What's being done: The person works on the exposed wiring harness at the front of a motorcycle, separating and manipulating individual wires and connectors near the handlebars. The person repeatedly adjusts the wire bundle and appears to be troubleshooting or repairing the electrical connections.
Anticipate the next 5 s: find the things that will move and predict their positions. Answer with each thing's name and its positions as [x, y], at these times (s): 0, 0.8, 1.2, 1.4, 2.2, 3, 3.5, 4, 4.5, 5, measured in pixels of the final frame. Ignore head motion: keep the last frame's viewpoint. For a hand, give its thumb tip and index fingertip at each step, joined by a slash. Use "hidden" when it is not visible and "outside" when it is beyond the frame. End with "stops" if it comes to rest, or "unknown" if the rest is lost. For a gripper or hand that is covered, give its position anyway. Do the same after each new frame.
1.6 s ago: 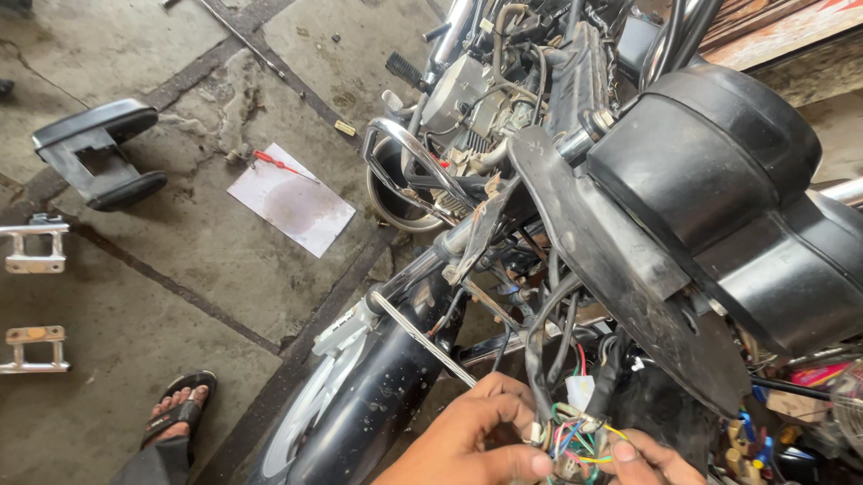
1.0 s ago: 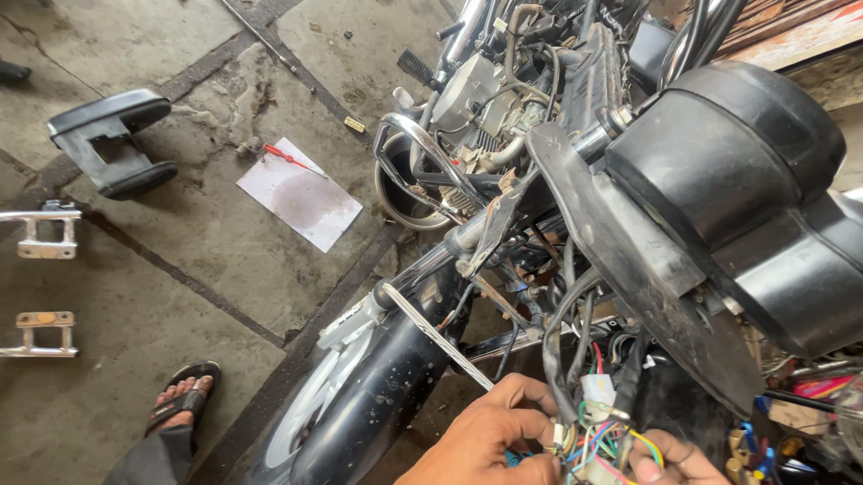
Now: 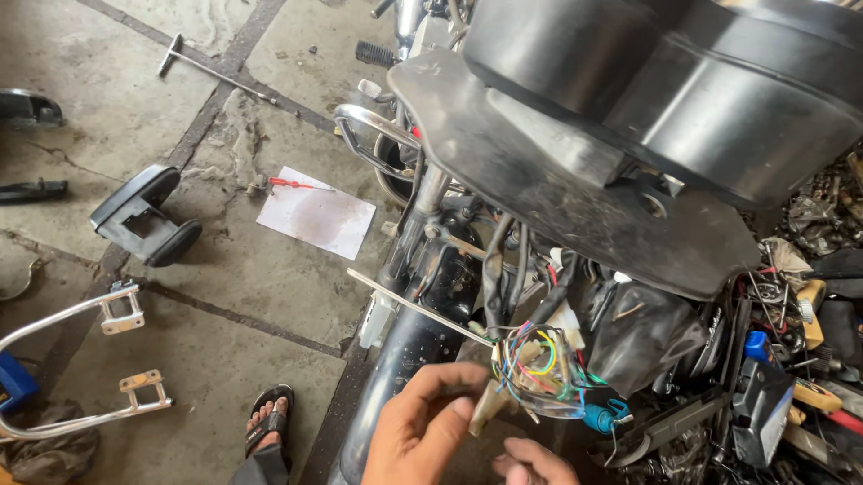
multicolored wire bundle with connectors: [537, 369] [566, 362] [594, 364] [603, 366] [599, 363] [615, 340] [601, 347] [645, 348] [643, 353] [676, 355]
left hand: [480, 411]/[483, 376] [522, 399]/[513, 385] [557, 405]/[544, 386] [572, 403]/[562, 392] [572, 379]/[554, 371] [609, 366]/[592, 366] [595, 375]/[575, 371] [629, 378]/[606, 341] [628, 387]/[615, 368] [556, 402]/[547, 377]
right hand: [514, 461]/[514, 441] [553, 402]/[563, 370] [592, 389]/[610, 383] [597, 391]/[618, 389] [638, 366]/[628, 339] [639, 345]/[639, 334] [639, 359]/[641, 343] [687, 368]/[669, 347] [698, 384]/[682, 364] [766, 345]/[751, 337]

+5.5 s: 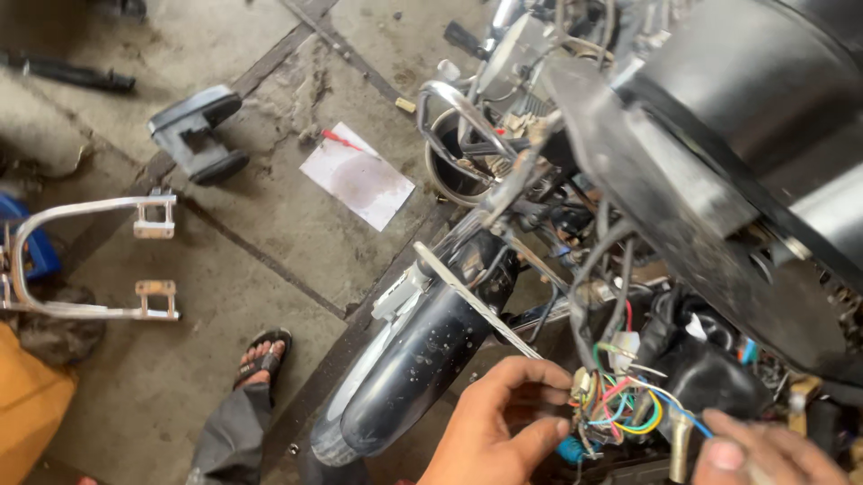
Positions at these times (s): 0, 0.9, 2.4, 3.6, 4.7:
multicolored wire bundle with connectors: [618, 407] [547, 375] [650, 401] [598, 388] [527, 382]
left hand: [564, 427]/[567, 386] [508, 394]/[505, 376] [628, 427]/[628, 393] [563, 370]/[566, 355] [497, 373]/[494, 344]
right hand: [708, 438]/[715, 430] [523, 462]/[539, 426] [658, 428]/[670, 423] [610, 448]/[609, 429] [500, 418]/[477, 390]

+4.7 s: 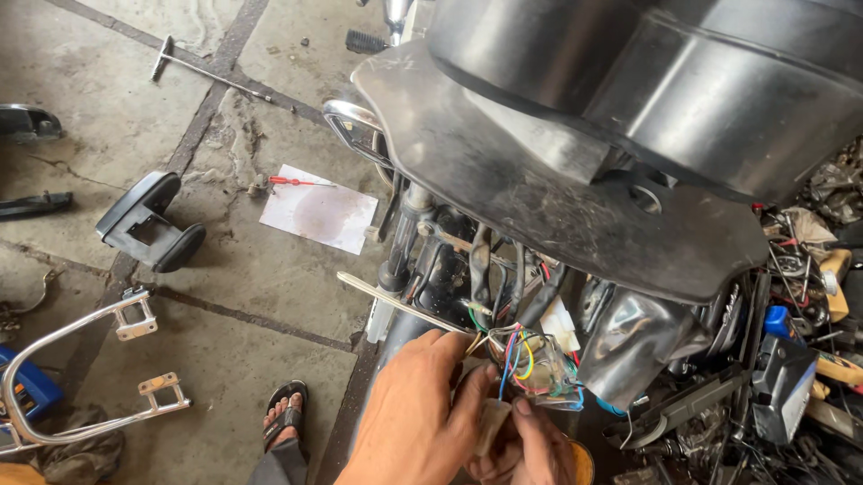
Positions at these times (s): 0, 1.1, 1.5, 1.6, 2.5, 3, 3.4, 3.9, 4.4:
multicolored wire bundle with connectors: [530, 364] [507, 359] [502, 362] [503, 362] [507, 359] [516, 361] [524, 363] [514, 361] [506, 365]
left hand: [484, 371]/[475, 342] [473, 356]/[466, 367] [464, 347]/[462, 355] [453, 352]/[448, 357] [431, 358]/[441, 312] [447, 375]/[450, 329] [475, 387]/[457, 298] [465, 296]/[453, 294] [444, 294]/[439, 285]
right hand: [523, 405]/[493, 384] [497, 387]/[490, 361] [471, 409]/[458, 379] [451, 421]/[436, 385] [475, 421]/[448, 397] [471, 467]/[457, 430] [480, 461]/[472, 421] [492, 454]/[491, 415] [568, 436]/[597, 402]

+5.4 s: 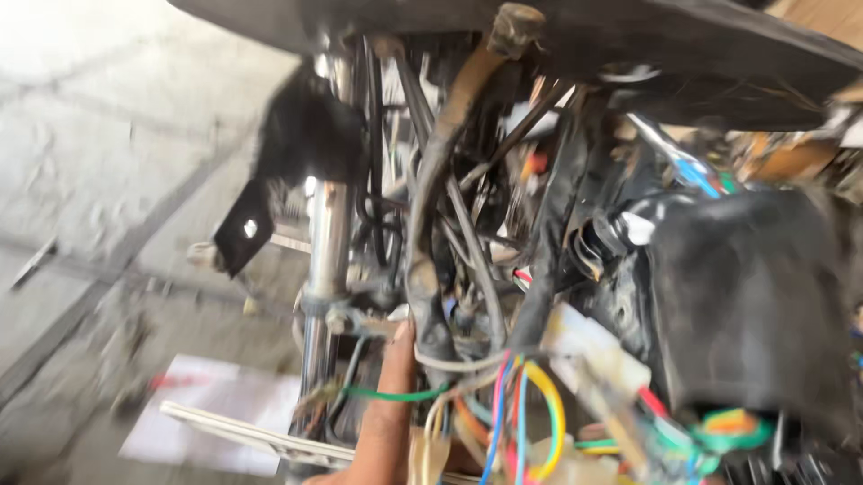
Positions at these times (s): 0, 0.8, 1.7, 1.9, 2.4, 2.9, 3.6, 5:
multicolored wire bundle with connectors: [533, 434] [560, 209] [547, 252] [532, 253] [495, 245] [517, 224] [494, 255] [505, 218]
left hand: [485, 458]/[394, 305] [546, 257]/[578, 202] [567, 234]/[573, 205] [536, 235]/[550, 200] [486, 252]/[472, 170] [354, 215]/[349, 190] [427, 313]/[428, 298] [470, 286]/[476, 272]
right hand: [628, 474]/[606, 408] [604, 278]/[590, 247] [578, 289]/[556, 273] [556, 289]/[536, 270] [529, 291]/[505, 265] [563, 277]/[539, 269] [529, 283]/[513, 262] [528, 250]/[526, 229]

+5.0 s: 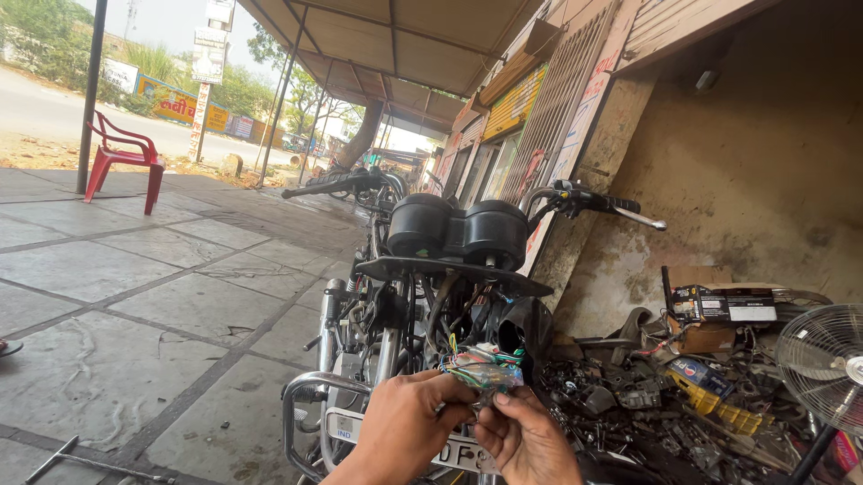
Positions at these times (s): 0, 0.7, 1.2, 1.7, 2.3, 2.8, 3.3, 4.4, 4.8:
multicolored wire bundle with connectors: [483, 369] [486, 368] [491, 376] [489, 377] [481, 380] [478, 377] [477, 381] [482, 393] [484, 398]
left hand: [467, 409]/[469, 398] [450, 416]/[471, 394] [453, 410]/[448, 390] [444, 417]/[461, 393] [451, 412]/[455, 393] [450, 407]/[456, 391] [448, 411]/[449, 398] [460, 418]/[461, 404] [459, 421]/[466, 406]
right hand: [503, 397]/[499, 383] [504, 399]/[508, 393] [499, 401]/[502, 391] [496, 404]/[493, 396] [492, 409]/[490, 393] [501, 395]/[494, 409] [490, 404]/[490, 429] [501, 419]/[512, 445] [499, 420]/[512, 450]

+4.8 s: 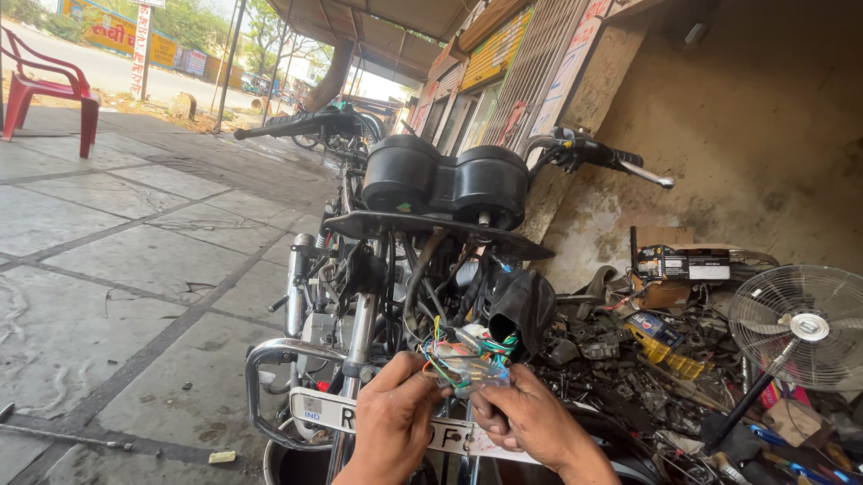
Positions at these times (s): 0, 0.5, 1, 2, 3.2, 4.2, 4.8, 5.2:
multicolored wire bundle with connectors: [464, 362] [457, 348] [449, 320] [476, 319] [492, 343] [470, 338] stops
left hand: [438, 387]/[445, 371] [420, 371]/[421, 359] [419, 362]/[424, 339] [401, 363]/[414, 358] [466, 350]/[471, 348] [470, 357]/[476, 348] [465, 355]/[470, 342] [466, 353]/[458, 335]
right hand: [479, 385]/[492, 413] [502, 375]/[487, 378] [486, 315]/[472, 330] [527, 300]/[517, 324] [540, 337]/[529, 361] [477, 352]/[497, 354] [497, 361]/[482, 330] [499, 370]/[465, 321]

